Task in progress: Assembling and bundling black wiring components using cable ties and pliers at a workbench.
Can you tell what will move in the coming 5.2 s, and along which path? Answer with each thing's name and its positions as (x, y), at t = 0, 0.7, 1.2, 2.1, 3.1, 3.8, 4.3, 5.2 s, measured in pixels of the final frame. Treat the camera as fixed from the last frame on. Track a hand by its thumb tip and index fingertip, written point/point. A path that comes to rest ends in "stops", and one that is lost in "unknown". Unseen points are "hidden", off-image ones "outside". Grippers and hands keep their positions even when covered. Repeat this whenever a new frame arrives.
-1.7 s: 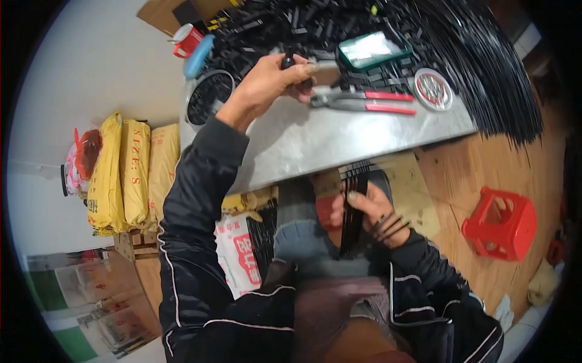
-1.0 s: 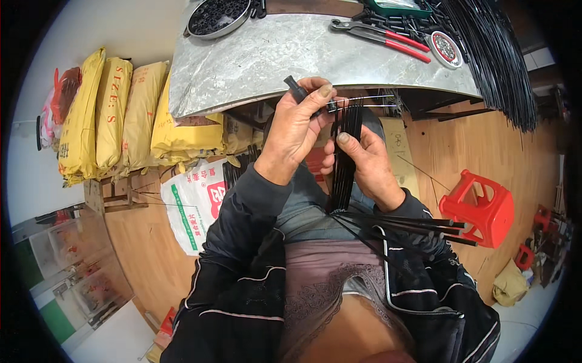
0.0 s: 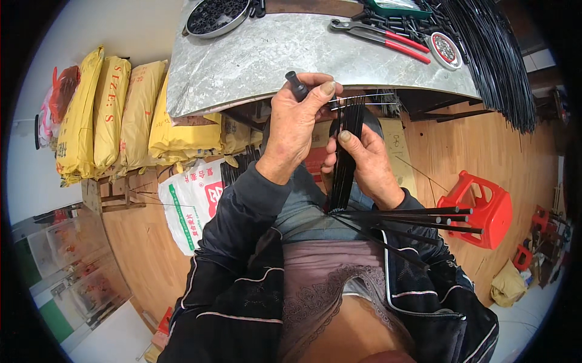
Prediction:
wired bundle of black ribs: (344, 163) (345, 166) (347, 164) (341, 165) (338, 171) (336, 174) (340, 175) (343, 175)
black plastic sleeve with flared tip: (296, 86) (298, 81) (302, 111) (292, 109) (294, 114) (288, 120) (293, 122) (289, 120)
left hand: (329, 85)/(328, 80) (333, 85)/(332, 79) (340, 115)/(335, 99) (326, 111)/(328, 97) (322, 114)/(329, 103) (317, 117)/(321, 110) (326, 121)/(325, 117) (315, 110)/(319, 104)
right hand: (343, 130)/(336, 132) (340, 132)/(336, 126) (342, 130)/(336, 122) (333, 134)/(323, 140) (330, 141)/(320, 148) (325, 148)/(319, 153) (328, 136)/(326, 110) (334, 133)/(328, 113)

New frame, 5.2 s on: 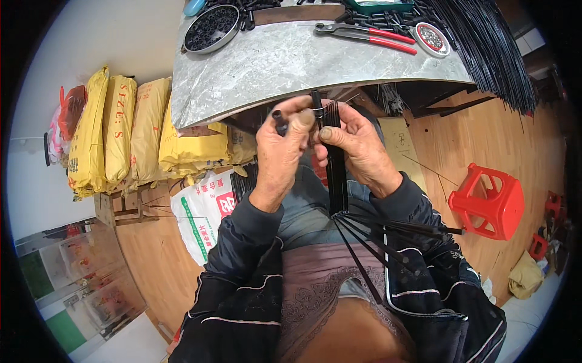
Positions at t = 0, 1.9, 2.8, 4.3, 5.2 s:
wired bundle of black ribs: (336, 171) (335, 166) (335, 166) (341, 157) (322, 161)
black plastic sleeve with flared tip: (280, 123) (309, 76) (307, 83) (325, 75) (311, 73)
left hand: (302, 111)/(308, 105) (327, 77)/(324, 76) (322, 114)/(317, 101) (308, 147)/(301, 94) (318, 106)/(310, 93)
right hand: (323, 130)/(318, 113) (321, 124)/(319, 122) (320, 124)/(317, 120) (333, 117)/(325, 110) (324, 120)/(336, 120)

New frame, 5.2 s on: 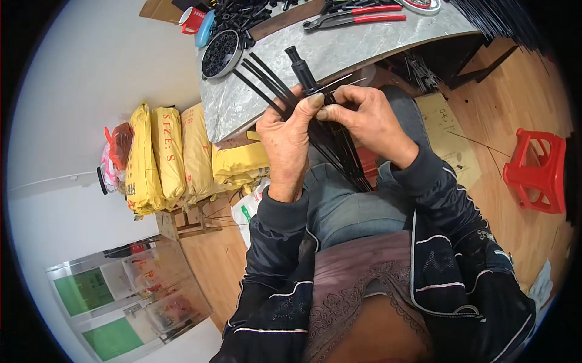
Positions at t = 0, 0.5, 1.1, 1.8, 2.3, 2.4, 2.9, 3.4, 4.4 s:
black plastic sleeve with flared tip: (301, 70) (299, 75) (296, 74) (297, 75) (299, 79) (298, 80) (290, 76) stops
left hand: (313, 97)/(306, 87) (313, 105)/(306, 93) (312, 98)/(308, 81) (303, 99)/(316, 88) (304, 103)/(322, 93) (301, 104)/(325, 95) (290, 94)/(320, 95) (289, 93)/(315, 93) (294, 91)/(317, 91)
right hand: (327, 109)/(341, 106) (319, 116)/(332, 126) (319, 114)/(334, 123) (317, 114)/(324, 105) (320, 118)/(325, 111) (317, 123)/(325, 114) (307, 117)/(309, 95) (316, 116)/(325, 73) (352, 55)/(354, 53)

